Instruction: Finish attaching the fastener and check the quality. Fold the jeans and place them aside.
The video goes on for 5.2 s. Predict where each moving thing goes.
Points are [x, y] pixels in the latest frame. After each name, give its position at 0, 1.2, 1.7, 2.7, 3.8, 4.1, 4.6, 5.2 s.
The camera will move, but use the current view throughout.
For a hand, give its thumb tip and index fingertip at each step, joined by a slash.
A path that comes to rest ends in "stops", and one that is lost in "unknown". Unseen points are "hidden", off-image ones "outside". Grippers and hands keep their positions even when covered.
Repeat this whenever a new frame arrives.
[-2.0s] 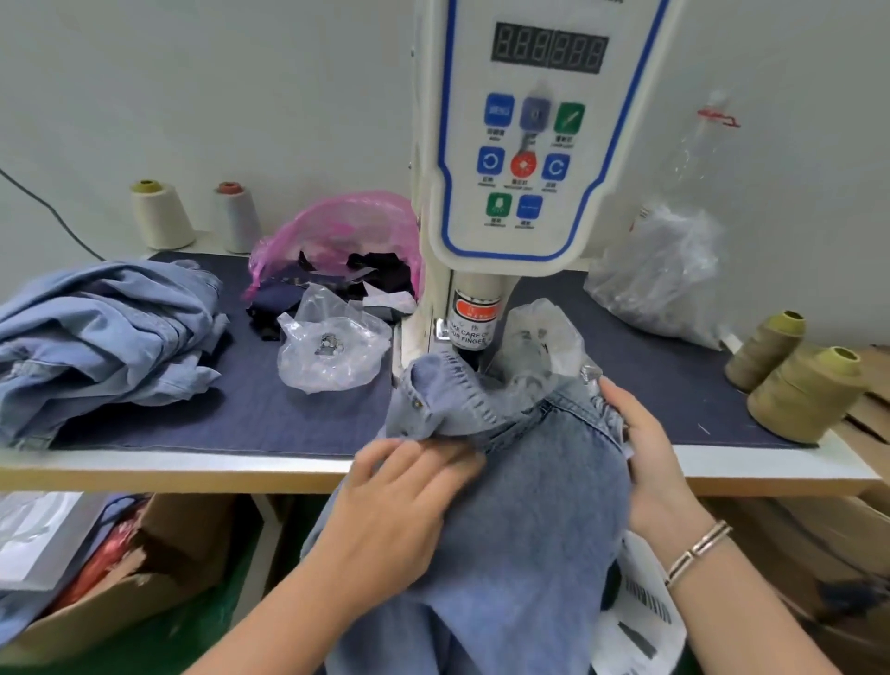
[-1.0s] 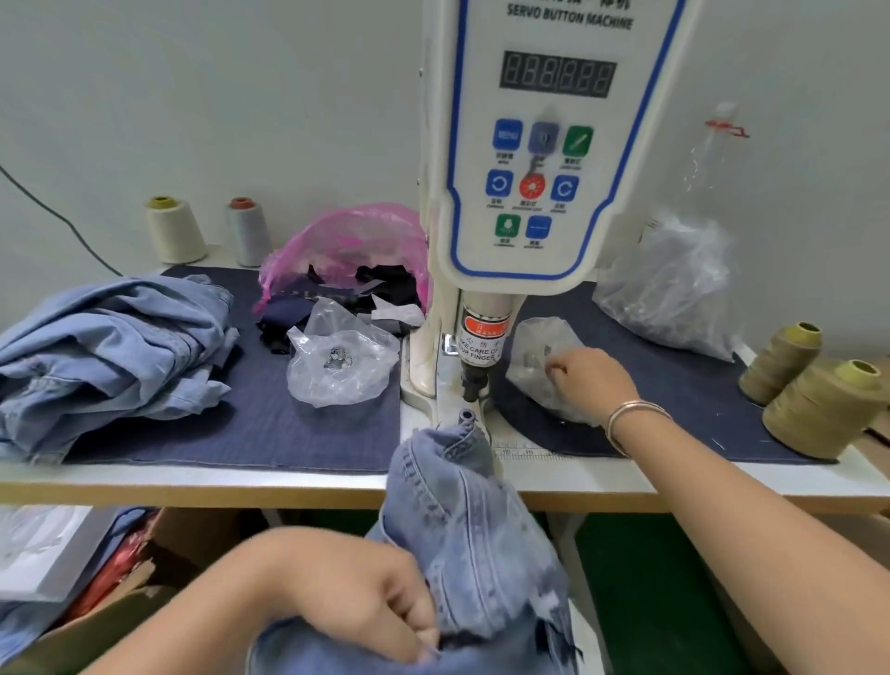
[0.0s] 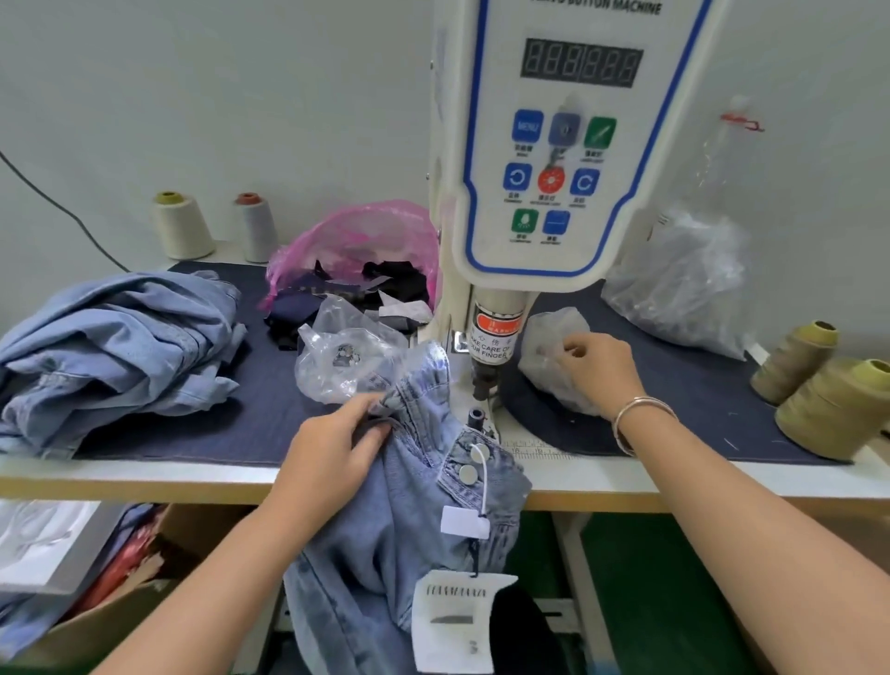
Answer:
light blue jeans with hang tags: [403, 515] [409, 538] [394, 553] [379, 538] [374, 545] stops
left hand: [383, 425]/[392, 386] [407, 464]/[390, 460] [415, 448]/[401, 463] [398, 440]/[371, 455] [403, 444]/[384, 459] stops
right hand: [569, 351]/[566, 368] [483, 403]/[480, 411] [456, 442]/[420, 428] [358, 343]/[350, 346] [330, 362]/[328, 370] [346, 354]/[338, 359] [350, 357]/[344, 361] [349, 347]/[350, 362]

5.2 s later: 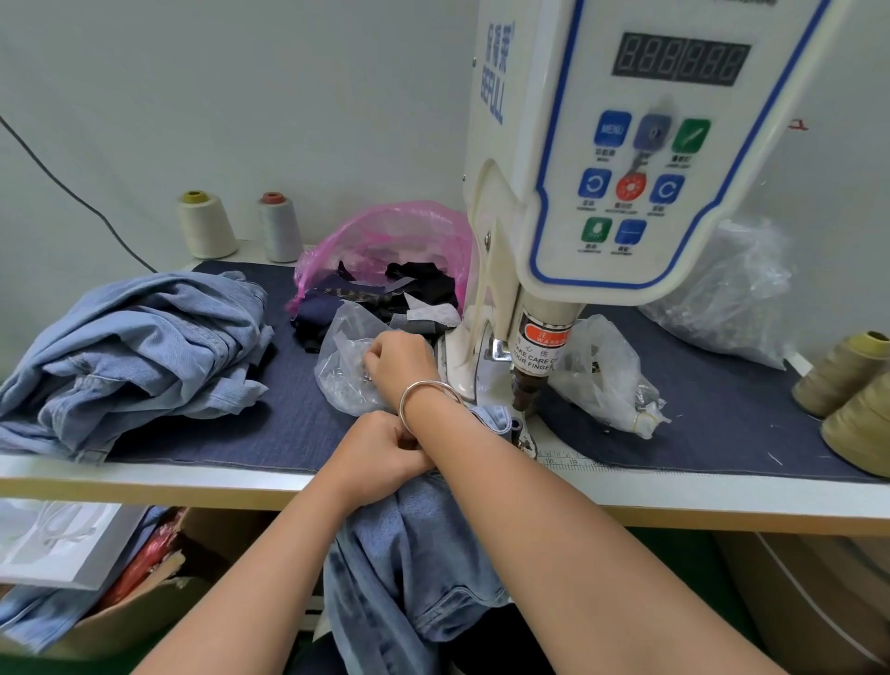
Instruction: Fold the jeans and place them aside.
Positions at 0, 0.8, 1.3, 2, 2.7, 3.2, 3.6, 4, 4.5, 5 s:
light blue jeans with hang tags: [406, 560] [486, 615] [476, 586] [452, 561] [487, 538] [473, 524] [477, 519] [474, 518] [478, 529] [489, 541]
left hand: [439, 455]/[420, 466] [520, 568]/[465, 552] [519, 518]/[496, 514] [525, 429]/[511, 424] [446, 422]/[432, 449] [433, 396]/[415, 423] [434, 391]/[414, 416] [415, 393]/[404, 412] [427, 410]/[406, 423] [438, 466]/[412, 459]
right hand: [377, 351]/[378, 366] [516, 418]/[517, 421] [516, 421]/[507, 412] [499, 567]/[500, 505] [545, 443]/[545, 449] [524, 440]/[520, 423] [538, 449]/[553, 431] [534, 434]/[546, 418] [545, 445]/[575, 488] [574, 458]/[549, 451]

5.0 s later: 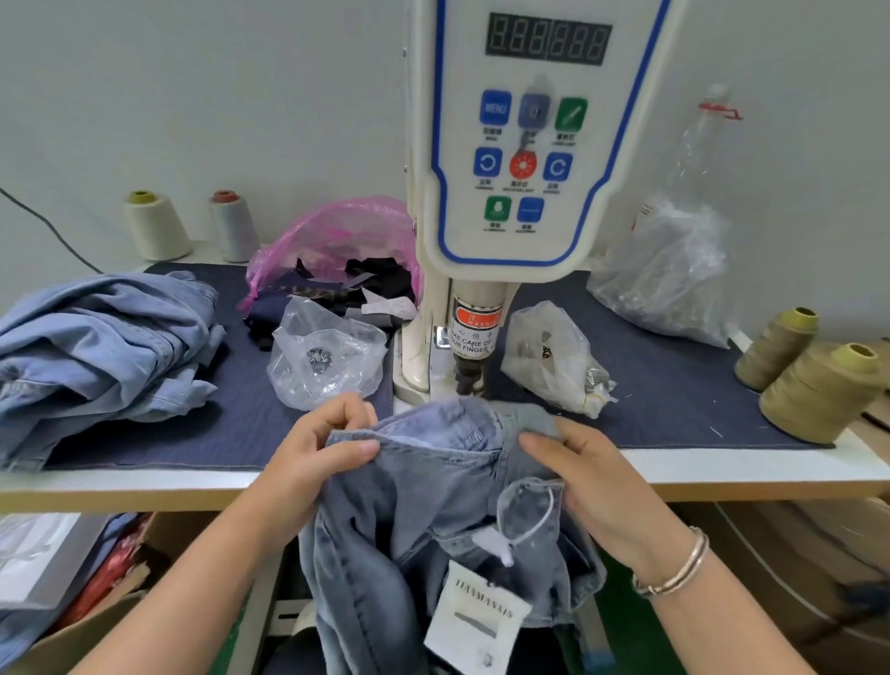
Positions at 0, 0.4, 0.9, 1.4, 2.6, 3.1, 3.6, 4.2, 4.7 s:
light blue jeans with hang tags: [431, 522] [430, 538] [413, 515] [433, 527] [412, 506] [412, 510] [412, 508] [440, 521] [436, 517]
left hand: [378, 451]/[354, 446] [451, 517]/[477, 426] [424, 452]/[413, 416] [422, 458]/[439, 437] [383, 433]/[382, 444] [378, 431]/[372, 443] [377, 434]/[371, 447] [401, 446]/[367, 474] [403, 446]/[373, 475]
right hand: [515, 437]/[493, 432] [473, 419]/[468, 437] [464, 442]/[466, 476] [469, 436]/[454, 435] [473, 374]/[462, 378] [473, 376]/[458, 379] [475, 378]/[459, 379] [497, 449]/[517, 480] [545, 355]/[548, 352]

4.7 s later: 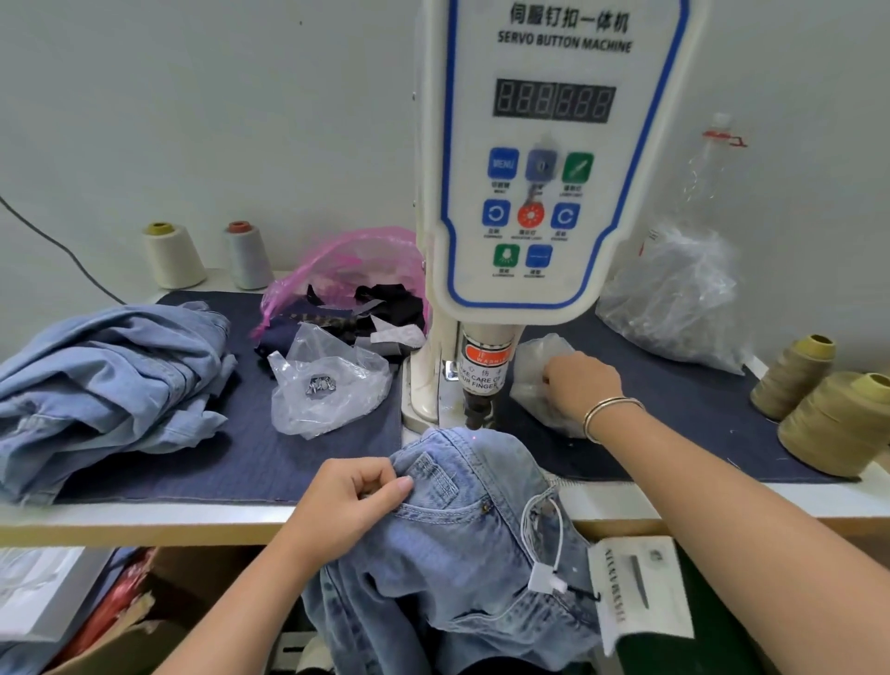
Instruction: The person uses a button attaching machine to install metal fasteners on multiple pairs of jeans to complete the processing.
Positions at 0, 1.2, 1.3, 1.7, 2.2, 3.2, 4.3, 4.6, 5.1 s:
light blue jeans with hang tags: [445, 557] [442, 559] [444, 562] [445, 559] [449, 571] [443, 582] [431, 589] [426, 593] [411, 585]
left hand: [411, 481]/[381, 512] [405, 468]/[428, 448] [404, 467]/[427, 449] [407, 472]/[431, 453] [447, 496]/[440, 522] [445, 459]/[395, 480] [440, 455]/[397, 485] [405, 459]/[402, 455] [394, 444]/[408, 439]
right hand: [554, 383]/[557, 380] [555, 385]/[554, 386] [558, 381]/[554, 384] [555, 387]/[549, 385] [552, 385]/[553, 386] [484, 424]/[479, 433] [474, 449]/[436, 433] [330, 385]/[306, 390] [343, 368]/[340, 364]

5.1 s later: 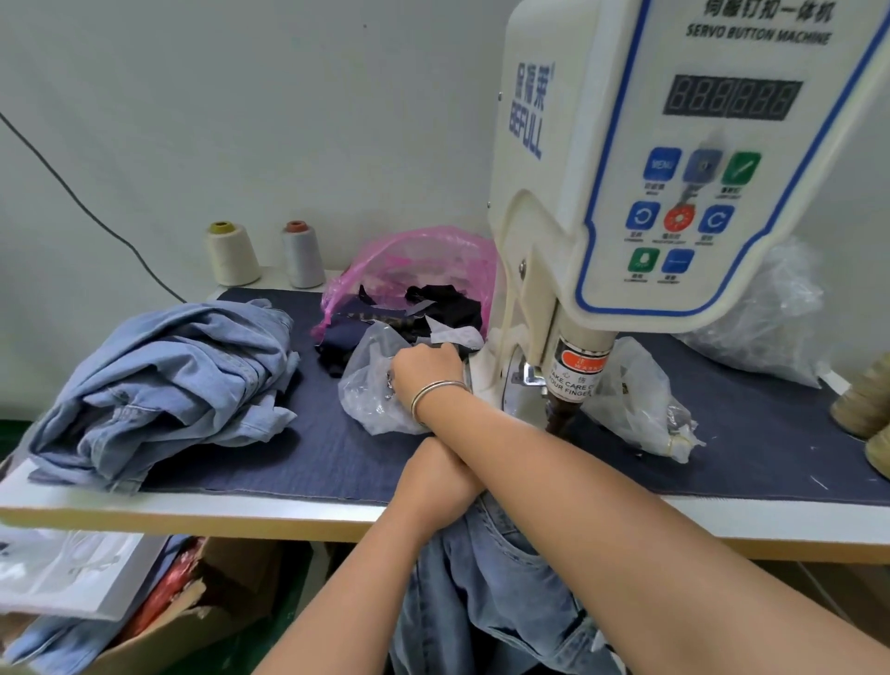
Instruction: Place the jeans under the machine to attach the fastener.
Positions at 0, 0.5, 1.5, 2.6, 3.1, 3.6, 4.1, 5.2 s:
light blue jeans with hang tags: [480, 592] [474, 600] [497, 601] [519, 589] [520, 585] [537, 598] [572, 575] [527, 566]
left hand: [463, 448]/[469, 442] [470, 457]/[477, 460] [502, 473]/[496, 490] [510, 451]/[456, 476] [513, 448]/[457, 476] [558, 450]/[504, 486] [532, 543]/[531, 520] [536, 467]/[533, 489]
right hand: [404, 369]/[399, 365] [401, 375]/[396, 371] [491, 471]/[480, 465] [545, 444]/[557, 397] [572, 457]/[572, 431] [567, 532]/[566, 523] [682, 507]/[589, 440] [560, 478]/[544, 456]

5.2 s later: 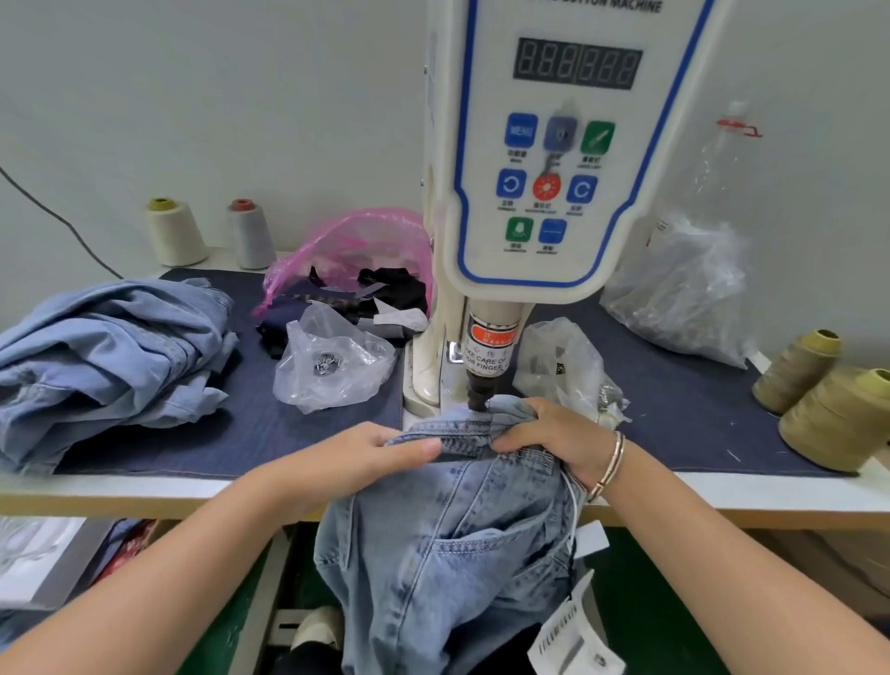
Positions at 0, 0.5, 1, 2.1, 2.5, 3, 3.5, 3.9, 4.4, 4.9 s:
light blue jeans with hang tags: [445, 536] [446, 519] [441, 515] [456, 507] [461, 511] [457, 510] [456, 514] [453, 516] [452, 523] [447, 539]
small metal rivet cap: hidden hidden hidden hidden hidden hidden [475, 424] [428, 467] [427, 510] [418, 526]
left hand: [451, 440]/[456, 463] [433, 375]/[443, 406] [440, 451]/[427, 450] [447, 424]/[461, 410] [442, 432]/[463, 408] [447, 429]/[459, 404] [445, 431]/[454, 403] [414, 444]/[454, 421] [436, 433]/[451, 448] [441, 442]/[423, 459]
right hand: [486, 453]/[469, 431] [479, 414]/[474, 421] [490, 381]/[476, 396] [525, 404]/[519, 376] [527, 402]/[516, 378] [530, 396]/[515, 373] [529, 402]/[513, 378] [514, 415]/[485, 413] [499, 413]/[477, 425] [506, 453]/[474, 424]

